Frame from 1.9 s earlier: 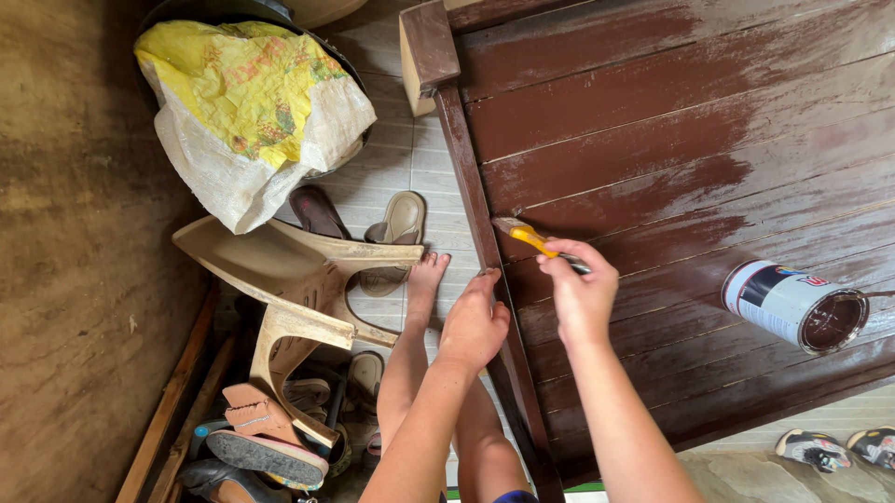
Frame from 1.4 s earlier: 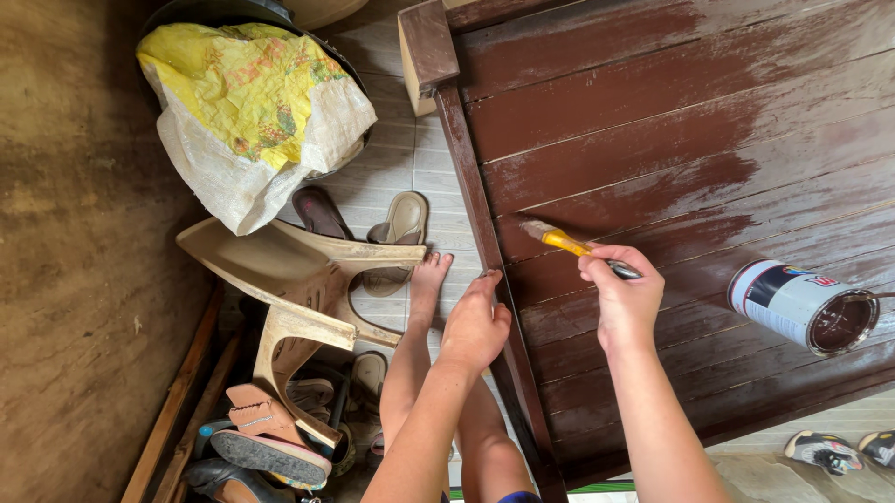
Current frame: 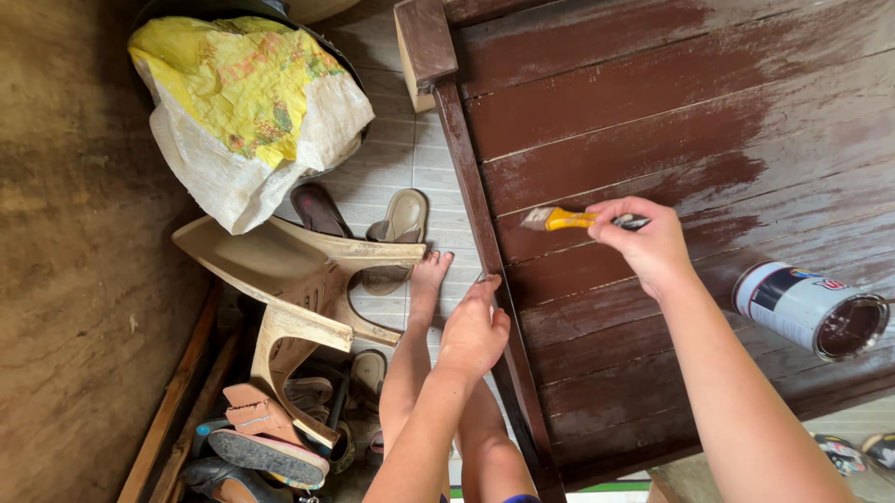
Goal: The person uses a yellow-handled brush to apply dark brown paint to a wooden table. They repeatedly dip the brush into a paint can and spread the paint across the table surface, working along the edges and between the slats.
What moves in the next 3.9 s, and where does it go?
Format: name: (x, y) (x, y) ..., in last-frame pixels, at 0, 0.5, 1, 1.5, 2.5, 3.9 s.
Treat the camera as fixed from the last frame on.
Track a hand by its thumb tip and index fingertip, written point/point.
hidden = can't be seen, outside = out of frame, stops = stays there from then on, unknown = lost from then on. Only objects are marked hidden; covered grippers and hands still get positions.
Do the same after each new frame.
yellow-handled paintbrush: (573, 219) (588, 208) (561, 164) (569, 174) (560, 283) (543, 298)
right hand: (597, 232)/(602, 227) (610, 216)/(616, 203) (573, 171)/(579, 161) (579, 178)/(588, 171) (569, 278)/(570, 269) (567, 313)/(566, 297)

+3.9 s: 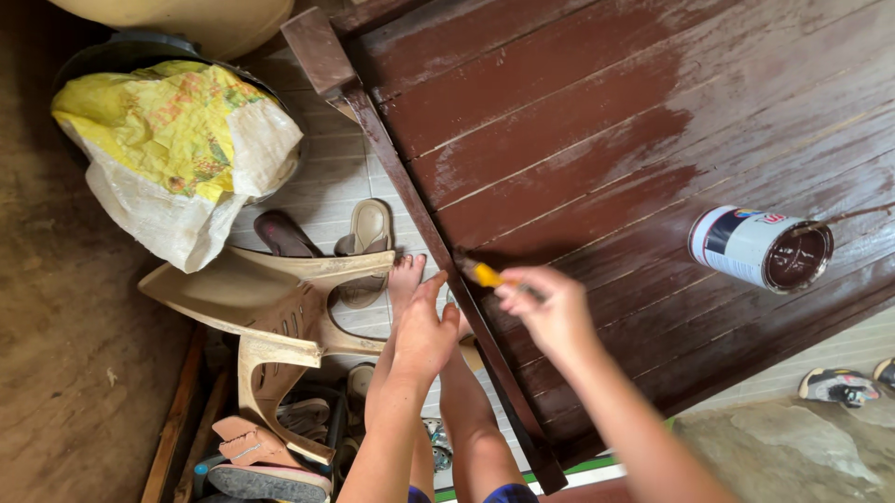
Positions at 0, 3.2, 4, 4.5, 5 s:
yellow-handled paintbrush: (489, 278) (528, 162) (541, 164) (482, 205) (599, 169)
left hand: (449, 310)/(440, 278) (443, 290)/(438, 256) (434, 289)/(429, 255) (437, 289)/(433, 255) (456, 292)/(451, 259)
right hand: (514, 289)/(511, 274) (520, 179)/(533, 167) (553, 175)/(553, 165) (509, 212)/(505, 203) (603, 195)/(612, 187)

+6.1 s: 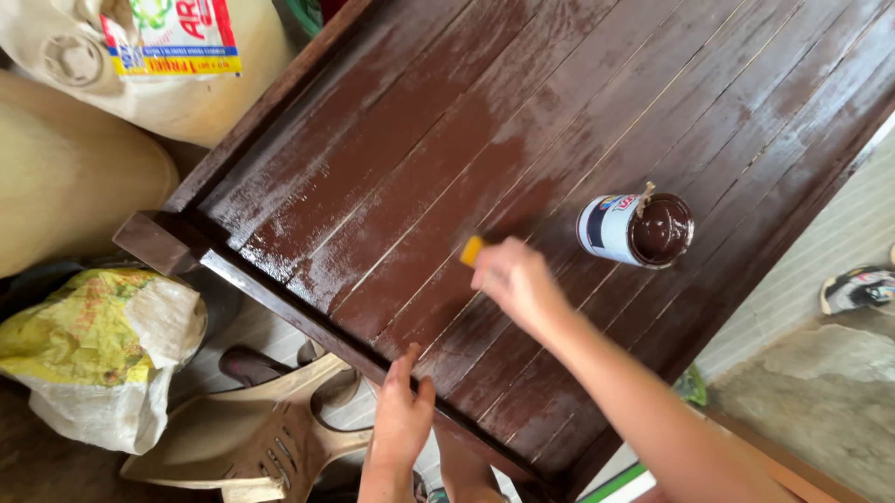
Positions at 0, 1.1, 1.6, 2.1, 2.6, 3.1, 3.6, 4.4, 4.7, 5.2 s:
yellow-handled paintbrush: (474, 253) (672, 244) (681, 241) (714, 258) (711, 261) (595, 262) (547, 285) (507, 321) (496, 318) (451, 373)
left hand: (425, 377)/(413, 344) (475, 395)/(465, 360) (480, 395)/(470, 361) (479, 403)/(468, 368) (477, 404)/(468, 369) (460, 407)/(452, 372) (447, 408)/(439, 374) (441, 413)/(434, 379) (436, 415)/(429, 380) (434, 415)/(427, 382)
right hand: (480, 276)/(483, 261) (695, 232)/(695, 234) (705, 242)/(706, 239) (746, 265)/(745, 264) (746, 270)/(744, 269) (606, 274)/(610, 260) (552, 302)/(558, 290) (517, 348)/(515, 338) (508, 329)/(512, 318) (474, 378)/(469, 368)

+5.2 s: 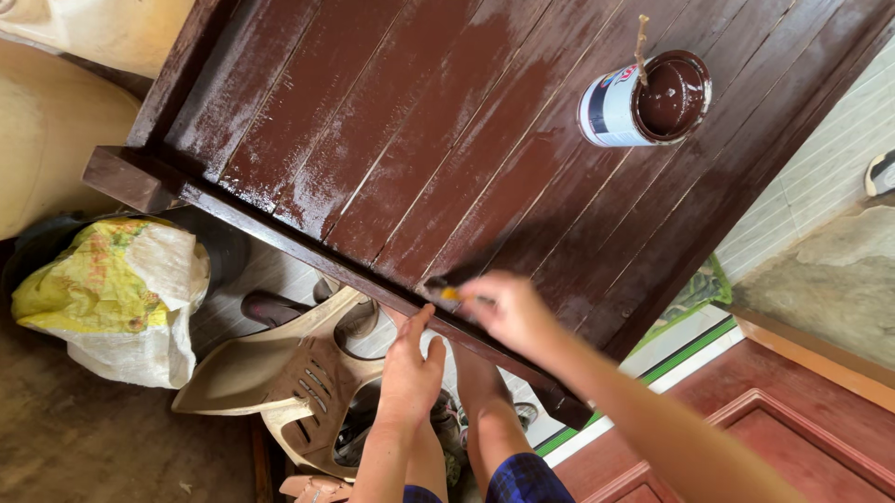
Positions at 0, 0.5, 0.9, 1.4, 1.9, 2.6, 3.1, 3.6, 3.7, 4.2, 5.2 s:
yellow-handled paintbrush: (452, 295) (486, 251) (478, 296) (522, 230) (471, 301) (483, 289) (572, 168) (457, 261) (467, 264) (475, 282) (574, 167)
left hand: (437, 337)/(429, 306) (418, 332)/(413, 307) (419, 334)/(414, 308) (431, 353)/(423, 324) (413, 348)/(403, 319) (432, 370)/(419, 342) (480, 384)/(464, 347) (501, 388)/(485, 351) (499, 384)/(483, 348) (487, 389)/(470, 355) (501, 407)/(482, 374)
right hand: (477, 298)/(471, 287) (498, 270)/(497, 263) (493, 298)/(491, 285) (531, 245)/(533, 233) (479, 320)/(479, 304) (489, 311)/(487, 302) (566, 195)/(570, 186) (477, 252)/(474, 243) (476, 252)/(473, 243) (487, 271)/(485, 262) (583, 166)/(580, 158)

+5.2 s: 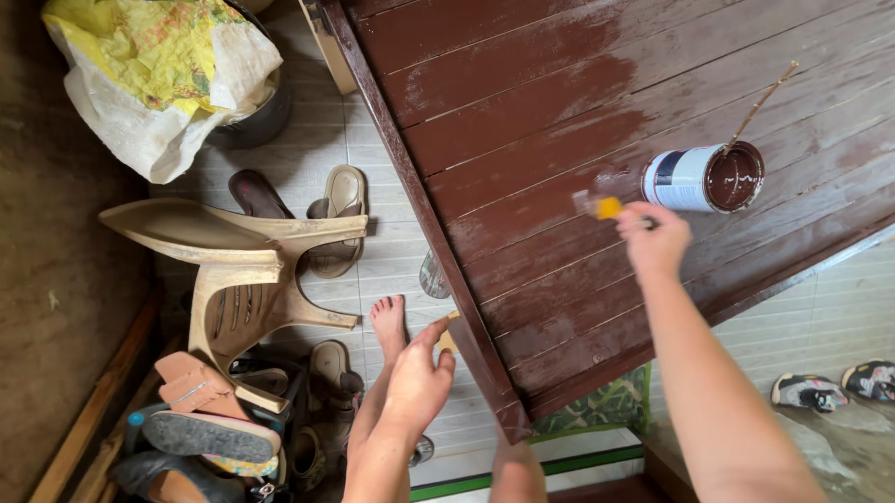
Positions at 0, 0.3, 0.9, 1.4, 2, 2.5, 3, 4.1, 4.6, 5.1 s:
yellow-handled paintbrush: (613, 210) (489, 272) (766, 214) (730, 198) (734, 198) (745, 203) (717, 214) (510, 219) (465, 223) (462, 217)
left hand: (444, 354)/(443, 321) (466, 358)/(460, 324) (617, 369)/(588, 339) (595, 396)/(569, 366) (577, 406)/(552, 376) (570, 407)/(546, 378) (545, 402)/(522, 372) (478, 377)/(466, 348) (473, 365)/(462, 334) (473, 357)/(459, 327)
right hand: (620, 213)/(621, 206) (496, 276)/(500, 268) (802, 223)/(801, 207) (754, 192)/(754, 184) (745, 202)/(753, 189) (758, 215)/(763, 195) (760, 224)/(752, 212) (508, 216)/(513, 208) (483, 215)/(488, 203) (467, 212)/(472, 203)

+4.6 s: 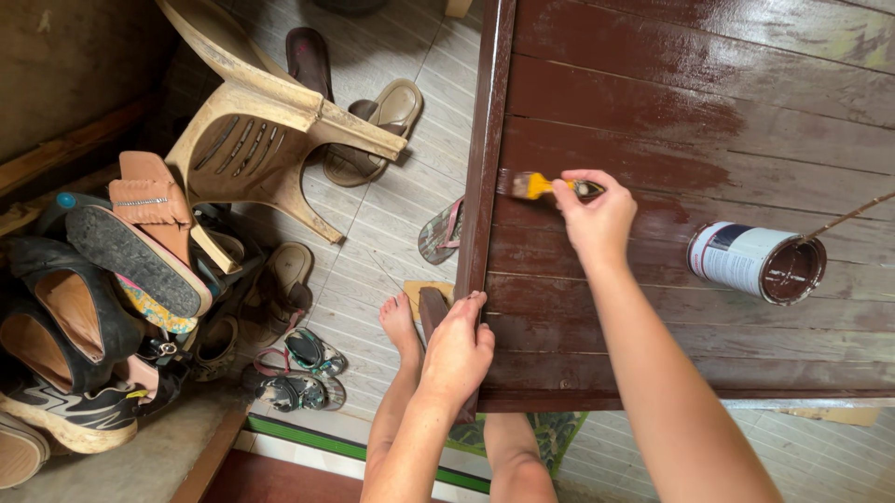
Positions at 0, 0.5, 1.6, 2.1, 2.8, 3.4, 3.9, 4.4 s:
yellow-handled paintbrush: (545, 186) (551, 176) (532, 204) (563, 166) (679, 218) (693, 234) (810, 266) (802, 263)
left hand: (480, 325)/(481, 292) (484, 318)/(481, 283) (490, 319)/(487, 284) (493, 318)/(491, 283) (496, 325)/(495, 291) (502, 328)/(499, 296) (587, 331)/(588, 297) (616, 339)/(617, 303)
right hand: (570, 186)/(580, 178) (560, 173)/(568, 168) (559, 210)/(568, 201) (569, 163)/(577, 159) (678, 211)/(686, 205) (698, 233)/(710, 225) (842, 270)/(849, 270) (824, 260)/(830, 262)

